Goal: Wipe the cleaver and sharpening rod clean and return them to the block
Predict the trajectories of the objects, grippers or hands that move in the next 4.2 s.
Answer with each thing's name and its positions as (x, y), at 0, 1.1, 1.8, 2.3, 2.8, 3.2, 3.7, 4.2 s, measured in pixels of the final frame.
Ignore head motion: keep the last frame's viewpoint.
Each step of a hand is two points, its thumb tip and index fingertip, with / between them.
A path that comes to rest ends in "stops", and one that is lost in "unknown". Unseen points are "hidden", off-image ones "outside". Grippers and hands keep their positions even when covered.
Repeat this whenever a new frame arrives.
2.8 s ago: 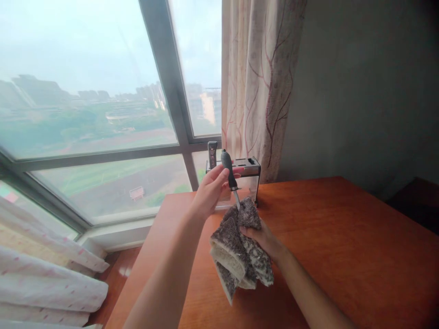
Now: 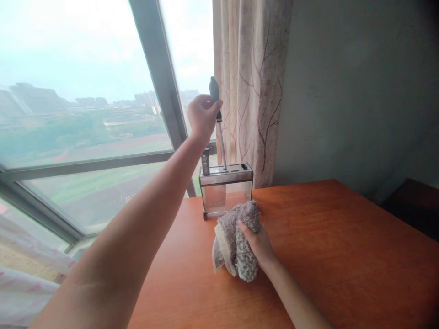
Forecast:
black-handled sharpening rod: (219, 117) (226, 159) (226, 160) (225, 164) stops
fluffy gray cloth with cream trim: (235, 239) (235, 241) (236, 240) (242, 234) (242, 239) (233, 248) (235, 245) (229, 247)
left hand: (220, 103)/(218, 104) (224, 155)/(228, 146) (224, 158)/(226, 150) (236, 190)/(236, 178) (232, 238)/(234, 230) (225, 239)/(226, 231) (218, 237)/(229, 238) (224, 240)/(225, 231)
right hand: (240, 222)/(239, 227) (239, 222)/(237, 224) (239, 222)/(238, 226) (250, 215)/(242, 213) (254, 217)/(244, 217) (246, 229)/(246, 216) (252, 232)/(249, 218) (232, 260)/(232, 234)

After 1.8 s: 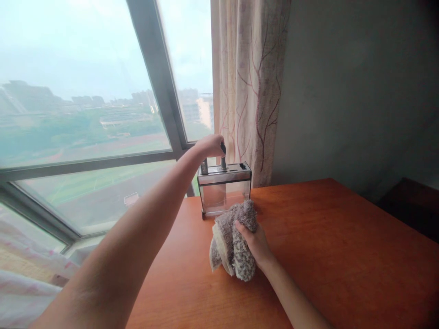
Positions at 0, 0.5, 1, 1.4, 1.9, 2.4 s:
fluffy gray cloth with cream trim: (233, 239) (240, 233) (239, 239) (231, 248) (233, 244) (226, 247)
left hand: (222, 157)/(224, 150) (234, 190)/(234, 178) (229, 238)/(231, 230) (223, 238)/(224, 231) (216, 237)/(227, 238) (222, 240)/(223, 231)
right hand: (237, 222)/(235, 226) (248, 215)/(240, 213) (252, 216)/(242, 217) (243, 229)/(244, 215) (250, 232)/(247, 217) (230, 260)/(229, 234)

